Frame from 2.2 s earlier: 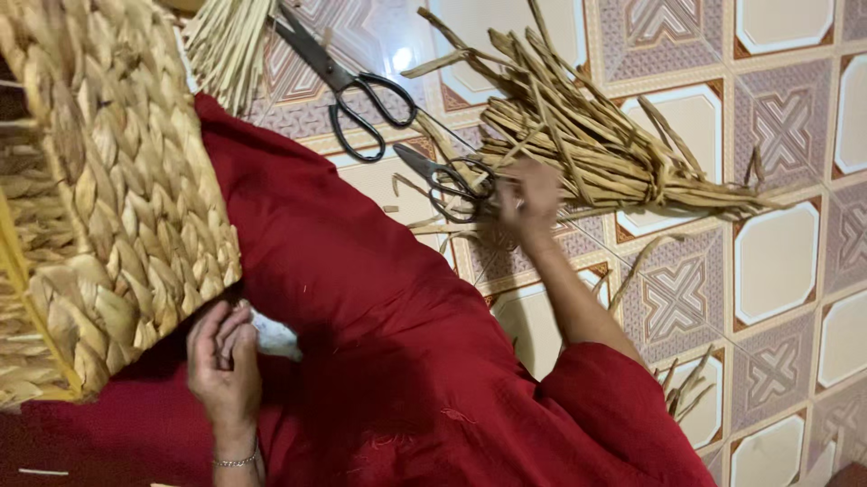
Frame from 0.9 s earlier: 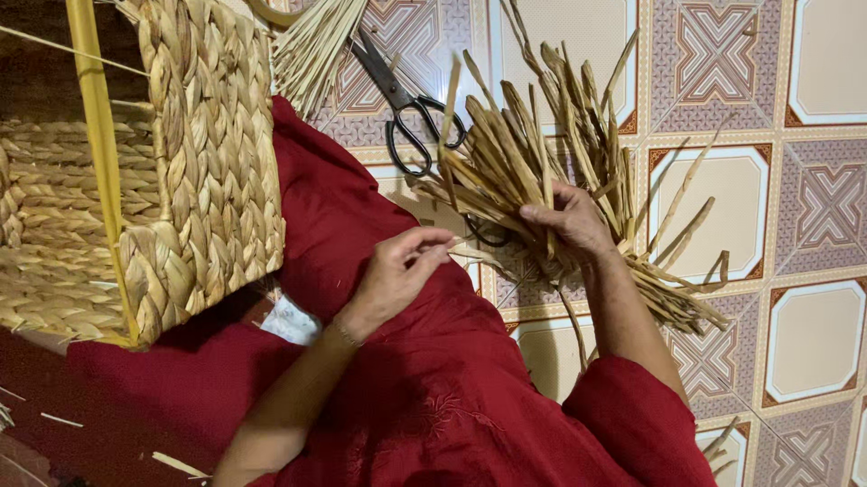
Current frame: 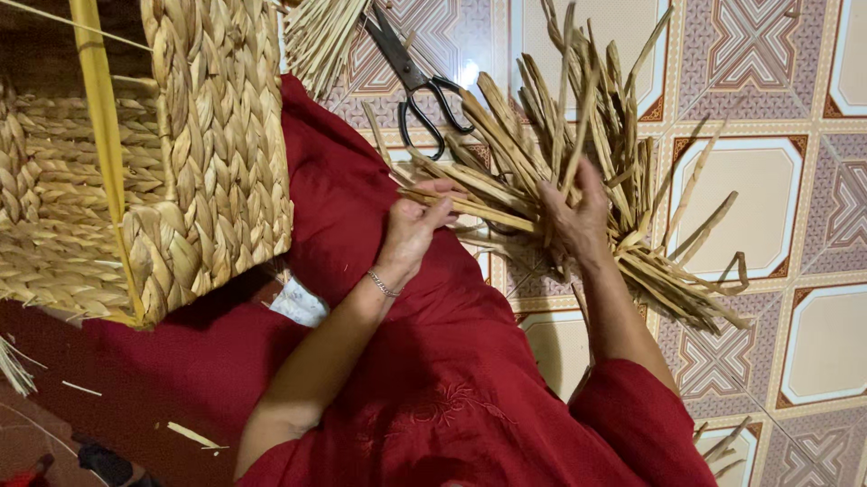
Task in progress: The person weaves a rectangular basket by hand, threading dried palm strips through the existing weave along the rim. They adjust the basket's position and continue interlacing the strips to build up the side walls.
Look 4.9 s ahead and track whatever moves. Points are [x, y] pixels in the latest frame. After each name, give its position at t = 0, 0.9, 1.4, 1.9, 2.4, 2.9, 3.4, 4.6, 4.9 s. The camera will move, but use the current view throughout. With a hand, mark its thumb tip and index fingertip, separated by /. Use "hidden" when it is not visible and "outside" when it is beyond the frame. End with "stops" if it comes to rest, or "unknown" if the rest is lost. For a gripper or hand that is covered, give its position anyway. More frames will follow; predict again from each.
tied bundle of brown dried strips: [583, 189] [616, 189] [290, 348] stops
long flat dried palm strip: [474, 210] [290, 288] [217, 318] [149, 276] outside [73, 353] [93, 345] [105, 343] [46, 339]
left hand: [446, 200]/[451, 189] [160, 337]/[152, 334] [24, 441]/[37, 398] [18, 375]/outside [11, 394]/outside [50, 365]/[24, 356] [69, 364]/[77, 353] [82, 341]/[75, 338] [79, 345]/[70, 352]
right hand: [536, 180]/[566, 144] [608, 237]/[646, 182] [400, 208]/[373, 199] [298, 202]/[313, 205] [6, 397]/outside [56, 323]/[65, 317] [63, 318]/[73, 313] [79, 330]/[75, 326] [68, 353]/[45, 348]

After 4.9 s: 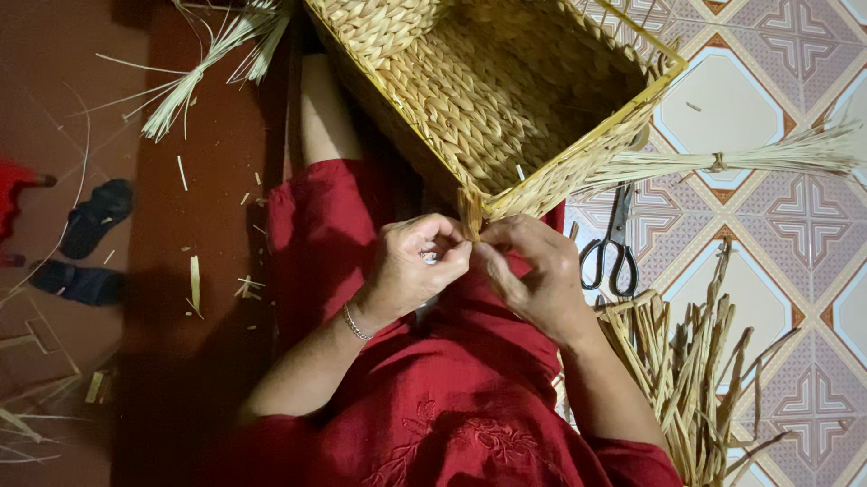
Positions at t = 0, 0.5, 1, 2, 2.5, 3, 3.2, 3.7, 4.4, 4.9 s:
long flat dried palm strip: [473, 230] [475, 261] [476, 275] [479, 277] [367, 241] [376, 289] [384, 286] [387, 283] [449, 282] [482, 287]
thin split palm strip piece: hidden hidden hidden hidden [633, 289] [623, 356] [611, 348] [628, 349] [684, 330] [684, 330]
left hand: [466, 244]/[458, 243] [458, 244]/[458, 237] [466, 247]/[467, 245] [441, 234]/[443, 227] [204, 205]/[217, 218] [193, 221]/[157, 216] [349, 254]/[349, 235] [438, 284]/[438, 285] [450, 284]/[453, 285] [459, 296]/[460, 300]
right hand: [482, 249]/[486, 239] [481, 256]/[483, 258] [491, 251]/[487, 247] [505, 268]/[506, 272] [773, 304]/[756, 307] [766, 378]/[784, 380] [592, 332]/[598, 326] [548, 303]/[554, 309] [531, 295]/[528, 283] [593, 257]/[580, 261]

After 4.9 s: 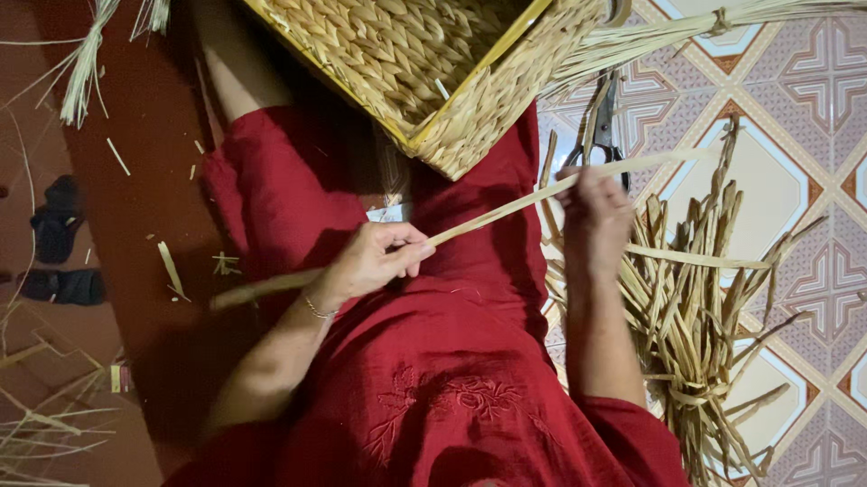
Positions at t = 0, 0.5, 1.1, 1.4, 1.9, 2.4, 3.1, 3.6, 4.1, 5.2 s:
long flat dried palm strip: [454, 233] [539, 192] [572, 197] [604, 183] [678, 150] [687, 147] [650, 62] [589, 126] [563, 232] [383, 64]
rectangular woven basket with yellow frame: [427, 41] [427, 41] [427, 41] [427, 41] [427, 41] [427, 41] [427, 41] outside outside outside
left hand: [429, 249]/[432, 253] [377, 251]/[382, 252] [376, 236]/[372, 245] [355, 203]/[358, 187] [412, 59]/[412, 39] [442, 28]/[450, 21] [457, 24]/[457, 25] [491, 47]/[479, 48] [490, 49]/[487, 42] outside
right hand: [586, 172]/[570, 179] [745, 123]/[725, 126] [859, 99]/[853, 102] unknown

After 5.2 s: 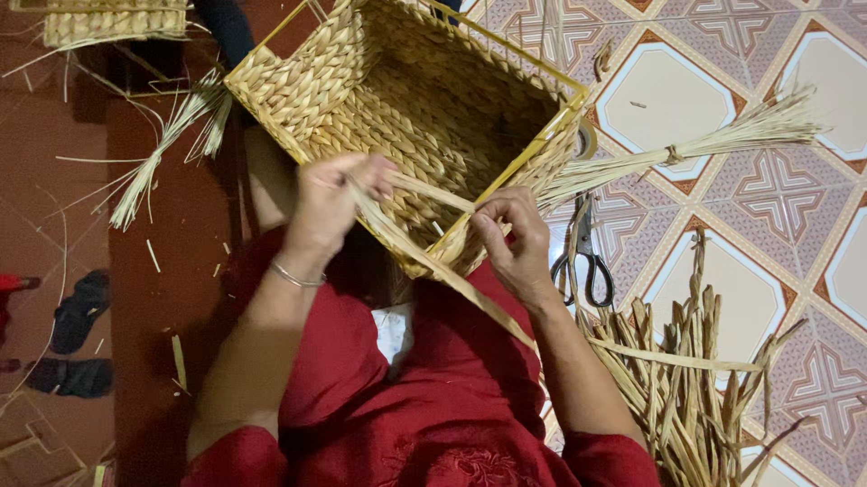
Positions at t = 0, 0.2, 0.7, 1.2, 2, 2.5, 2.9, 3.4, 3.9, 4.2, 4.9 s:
long flat dried palm strip: [393, 233] [299, 187] [182, 107] [195, 129] [326, 228] [458, 257] [349, 323] [329, 299] [342, 298] [351, 298] [510, 270]
left hand: [380, 161]/[391, 166] [253, 115]/[272, 123] [55, 72]/[58, 66] [23, 72]/outside [295, 112]/[340, 145] [440, 195]/[441, 184] [447, 210]/[454, 204] [457, 209]/[452, 208] [456, 209]/[454, 207] [454, 210]/[456, 200] [465, 204]/[464, 207]
right hand: [476, 216]/[485, 218] [478, 214]/[484, 214] [476, 204]/[482, 198] [477, 210]/[479, 195] [467, 219]/[473, 210] [468, 222]/[474, 217] [463, 219]/[477, 213] [465, 221]/[480, 215] [469, 223]/[488, 216] [472, 233]/[474, 223] [542, 301]/[545, 306]

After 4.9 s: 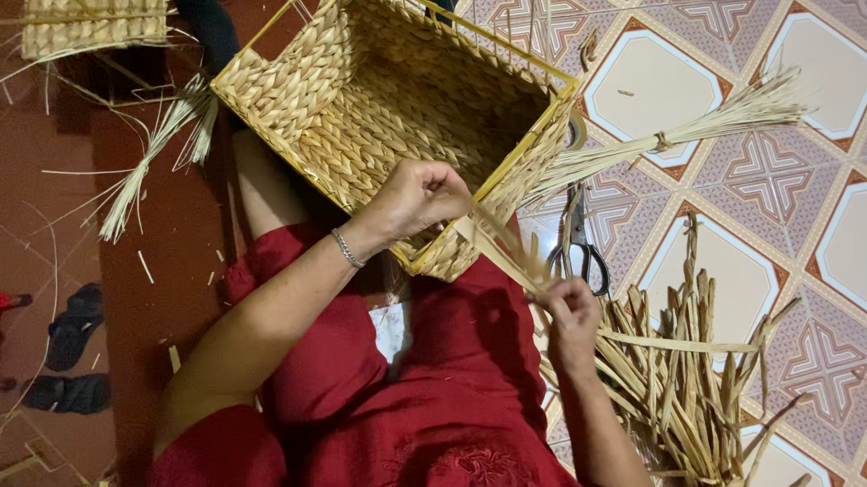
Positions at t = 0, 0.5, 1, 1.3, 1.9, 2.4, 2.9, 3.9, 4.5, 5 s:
long flat dried palm strip: [515, 264] [561, 331] [574, 366] [568, 383] [566, 349] [538, 333] [511, 385] [347, 175] [229, 101] [233, 109]
rectangular woven basket with yellow frame: [397, 122] [396, 128] [401, 131] [399, 135] [414, 132] [402, 130] [408, 133] [406, 127] [405, 125] [402, 118]
left hand: [467, 200]/[466, 203] [463, 216]/[467, 207] [470, 221]/[463, 213] [485, 221]/[461, 216] [472, 221]/[466, 223] [462, 229]/[459, 206] [480, 294]/[478, 271] [340, 132]/[347, 129] [132, 44]/[119, 41] [113, 46]/[95, 11]
right hand: [547, 293]/[550, 298] [631, 396]/[637, 403] [661, 461]/[675, 465] [652, 408]/[669, 401] [484, 276]/[491, 277] [494, 292]/[493, 301] [506, 273]/[497, 269] [460, 226]/[462, 216] [454, 252]/[466, 220] [439, 276]/[460, 229]

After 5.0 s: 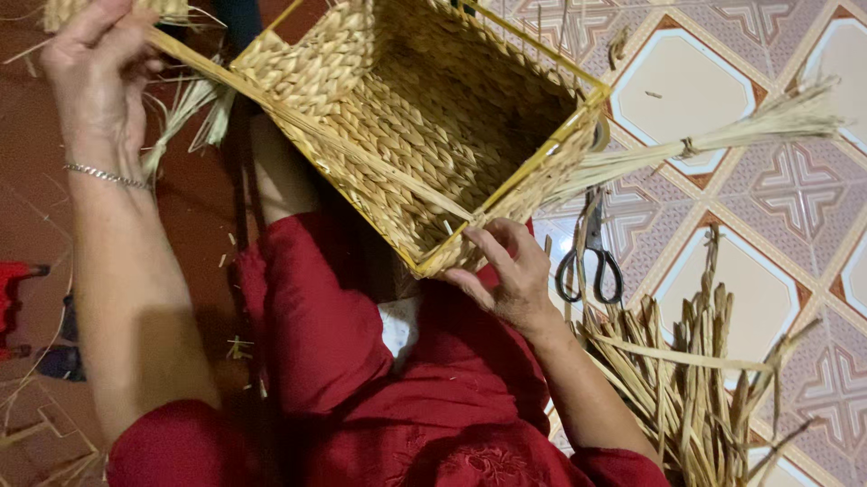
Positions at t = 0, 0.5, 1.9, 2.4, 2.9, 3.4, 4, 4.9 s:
long flat dried palm strip: [257, 95] [234, 125] [289, 179] [283, 163] [325, 250] [554, 337] [536, 360] [483, 324]
left hand: [146, 29]/outside [18, 1]/outside [454, 212]/[456, 202] [457, 220]/[463, 206] [453, 219]/[463, 202] [451, 228]/[459, 218] [468, 226]/[462, 228] [453, 273]/[459, 209]
right hand: [449, 272]/[473, 228] [444, 262]/[469, 224] [443, 262]/[469, 227] [463, 243]/[479, 226] [527, 293]/[528, 300] [631, 436]/[641, 439] [576, 358]/[577, 345] [467, 329]/[485, 330]

